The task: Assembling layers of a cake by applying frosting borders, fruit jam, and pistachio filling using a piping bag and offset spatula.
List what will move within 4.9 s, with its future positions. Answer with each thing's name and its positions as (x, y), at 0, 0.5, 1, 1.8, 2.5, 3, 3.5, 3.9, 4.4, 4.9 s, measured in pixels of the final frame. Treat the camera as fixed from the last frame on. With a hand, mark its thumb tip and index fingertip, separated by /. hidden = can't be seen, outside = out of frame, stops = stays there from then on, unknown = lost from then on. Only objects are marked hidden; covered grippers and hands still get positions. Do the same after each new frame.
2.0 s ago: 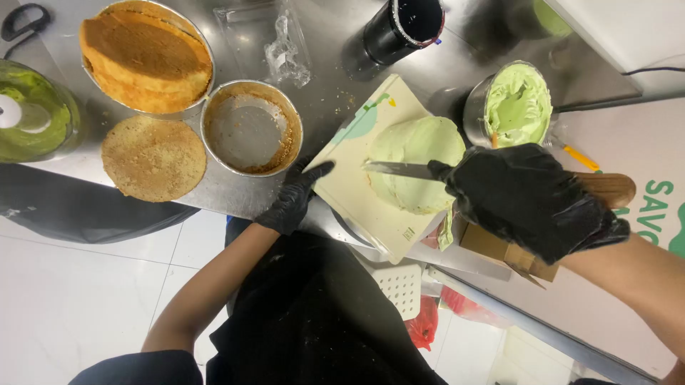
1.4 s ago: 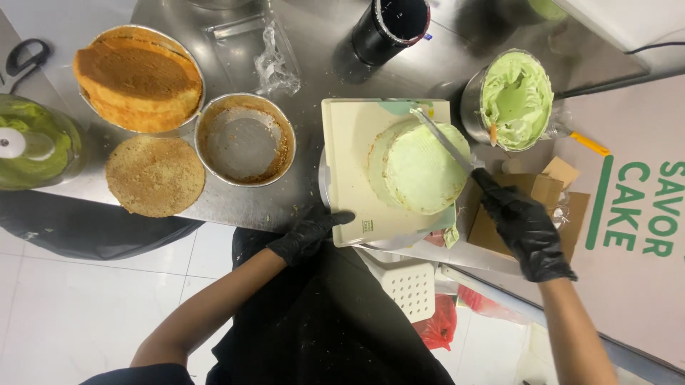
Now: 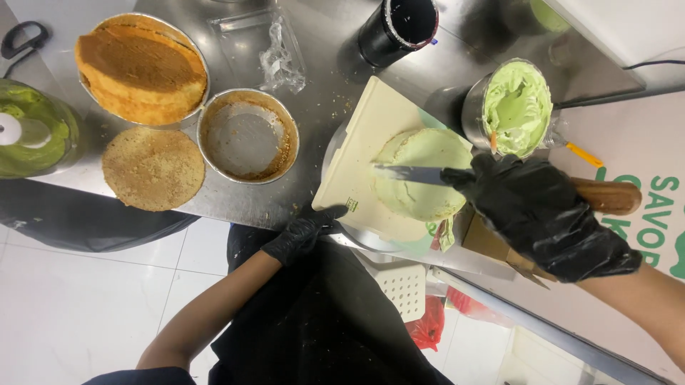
offset spatula with wooden handle: (449, 176) (430, 191) (419, 188) (432, 201) (452, 198) (459, 218) (447, 211) (424, 224) (398, 231) (458, 195)
green frosted cake on square board: (417, 173) (416, 169) (412, 176) (393, 185) (367, 164) (372, 163) (398, 169) (411, 187) (399, 187) (400, 179)
round metal turntable: (385, 187) (382, 185) (381, 185) (371, 177) (369, 176) (370, 176) (372, 185) (385, 187) stops
left hand: (342, 211)/(340, 200) (347, 226)/(349, 224) (337, 198)/(338, 193) (316, 198)/(323, 195) (266, 179)/(297, 188) (272, 190)/(302, 197) (280, 172)/(314, 176) (274, 169)/(316, 174) (283, 185)/(313, 191) (276, 172)/(309, 175)
right hand: (500, 204)/(473, 175) (507, 213)/(493, 190) (502, 226)/(491, 194) (443, 242)/(443, 227) (452, 231)/(452, 214) (474, 246)/(474, 239) (464, 235)/(450, 196) (416, 223)/(407, 191) (421, 209)/(424, 195) (414, 238)/(419, 239)

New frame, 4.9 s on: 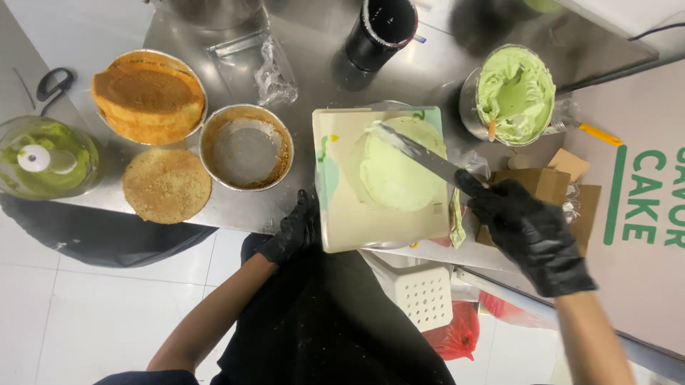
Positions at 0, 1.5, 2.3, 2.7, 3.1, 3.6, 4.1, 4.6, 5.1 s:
offset spatula with wooden handle: (452, 173) (496, 187) (535, 110) stops
green frosted cake on square board: (398, 168) (376, 154) (387, 163) (398, 155) (395, 156) (397, 149) (394, 153) (391, 147) (396, 153)
pink cloth: (439, 218) (439, 218) (439, 218) (439, 218) (439, 218) (445, 206) (479, 211) (441, 229) (430, 242)
piping bag with green frosting: (460, 214) (460, 214) (460, 214) (460, 214) (460, 214) (460, 214) (492, 183) (483, 209) (483, 209)
left hand: (275, 172)/(309, 174) (293, 168)/(311, 168) (294, 173)/(296, 164) (313, 191)/(313, 183) (311, 197)/(312, 188) (338, 225)/(341, 215) (346, 226)/(347, 218) (372, 238)/(370, 231) (322, 210)/(333, 196)
right hand: (412, 223)/(418, 224) (497, 211)/(492, 201) (515, 150)/(524, 133) (442, 238)/(445, 228) (454, 208)/(451, 210) (455, 207)/(455, 204) (499, 186)/(501, 177) (404, 223)/(401, 226) (437, 178)/(439, 175)

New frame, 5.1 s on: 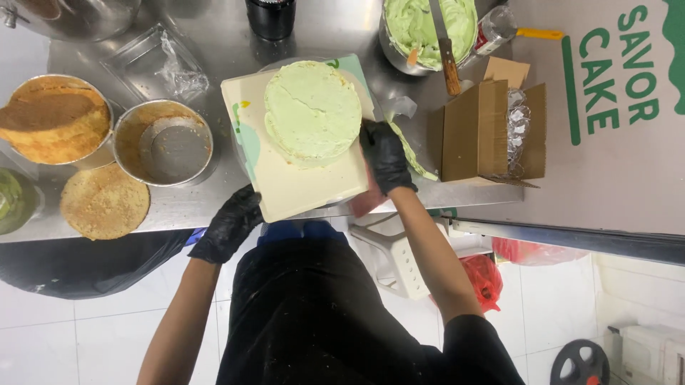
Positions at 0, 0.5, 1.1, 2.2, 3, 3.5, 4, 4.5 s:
green frosted cake on square board: (310, 115) (316, 118) (326, 121) (326, 118) (303, 121) (305, 116) (299, 116) (215, 152)
round metal turntable: (305, 134) (309, 131) (306, 133) (311, 137) (299, 139) (296, 145) stops
pink cloth: (370, 196) (364, 212) (356, 213) (328, 226) (389, 217) (383, 180) (387, 162) (387, 162)
left hand: (250, 191)/(263, 176) (242, 188)/(261, 176) (276, 193)/(280, 186) (280, 204)/(285, 201) (246, 205)/(253, 195) (259, 198)/(265, 187) (283, 210)/(290, 193) (197, 248)/(198, 225)
right hand: (363, 130)/(365, 127) (377, 145)/(378, 142) (373, 160)/(375, 157) (362, 207)/(360, 196) (408, 193)/(408, 184) (402, 180)/(408, 171) (360, 177)/(356, 172) (293, 151)/(288, 138)

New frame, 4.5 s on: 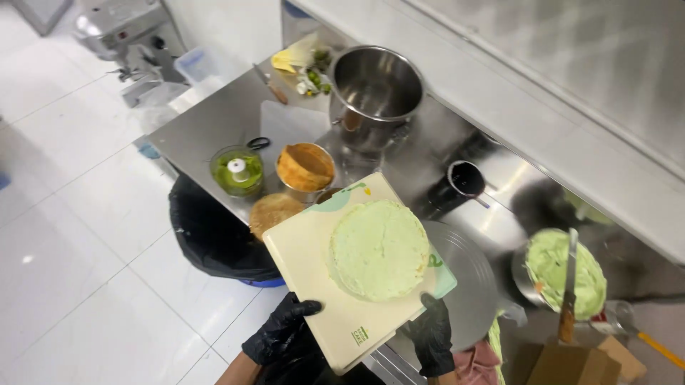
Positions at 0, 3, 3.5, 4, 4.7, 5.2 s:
green frosted cake on square board: (375, 255) hidden hidden (484, 167) stops
square cream cake board: hidden outside outside (420, 256) (421, 274) (437, 281)
small clear plastic disc: hidden hidden hidden hidden (652, 368) (497, 347)
left hand: (316, 307)/(323, 291) outside outside (375, 248)/(400, 252) (415, 312)/(447, 291) (493, 348)/(517, 332)

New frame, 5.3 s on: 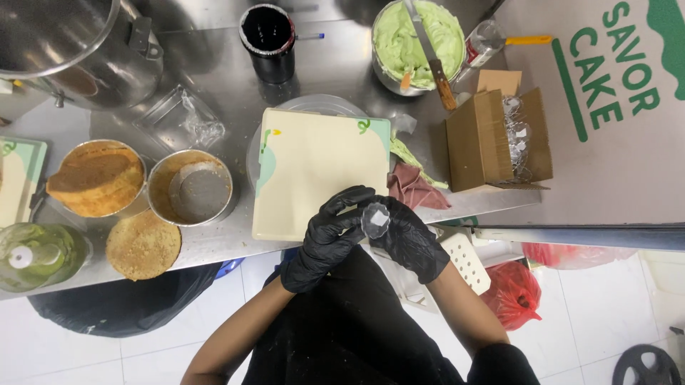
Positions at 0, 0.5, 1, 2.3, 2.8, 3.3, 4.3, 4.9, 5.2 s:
offset spatula with wooden handle: (430, 51) (430, 51) (430, 51) (439, 34) (433, 42) (448, 47) (329, 148) (346, 132) (337, 153)
small clear plastic disc: (376, 219) (338, 225) (312, 183) (330, 153) hidden hidden hidden hidden hidden
left hand: (367, 232)/(368, 213) (332, 232)/(333, 217) (310, 189)/(308, 183) (336, 162)/(331, 162) (330, 161)/(326, 158) (330, 162)/(325, 158) (307, 200)/(273, 166) stops
right hand: (384, 211)/(371, 204) (345, 234)/(364, 217) (388, 279)/(380, 277) (439, 95)/(443, 79) (443, 98)/(438, 99) (463, 118)/(444, 114) (412, 261)/(413, 256) (422, 245)/(422, 230) (405, 261)/(407, 252)

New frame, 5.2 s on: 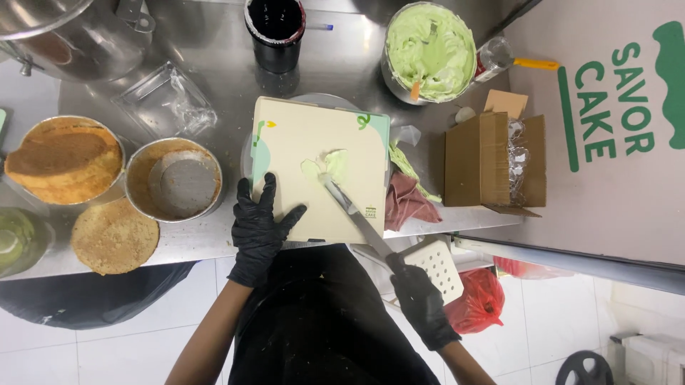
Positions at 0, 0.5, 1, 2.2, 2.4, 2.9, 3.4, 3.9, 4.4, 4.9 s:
offset spatula with wooden handle: (380, 246) (366, 233) (372, 242) (426, 131) (403, 216) (373, 237) (389, 235) (400, 230) (375, 240) (380, 238)
square cream cake board: (319, 171) (320, 174) (332, 164) (327, 162) (330, 165) (332, 164) (333, 164) (336, 165) (340, 170) (327, 170)
left hand: (303, 213)/(269, 175) (311, 238)/(280, 198) (344, 255)/(337, 215) (296, 234)/(288, 205) (299, 235)/(290, 207) (302, 237)/(295, 209) (300, 238)/(293, 209) (290, 232)/(288, 204) (269, 212)/(275, 184) (102, 174)/(59, 139)
right hand: (395, 282)/(398, 273) (383, 267)/(380, 254) (387, 277)/(387, 272) (453, 164)/(431, 170) (430, 258)/(423, 229) (389, 273)/(390, 261) (405, 270)/(407, 265) (413, 268)/(408, 252) (392, 276)/(390, 268) (406, 278)/(412, 264)

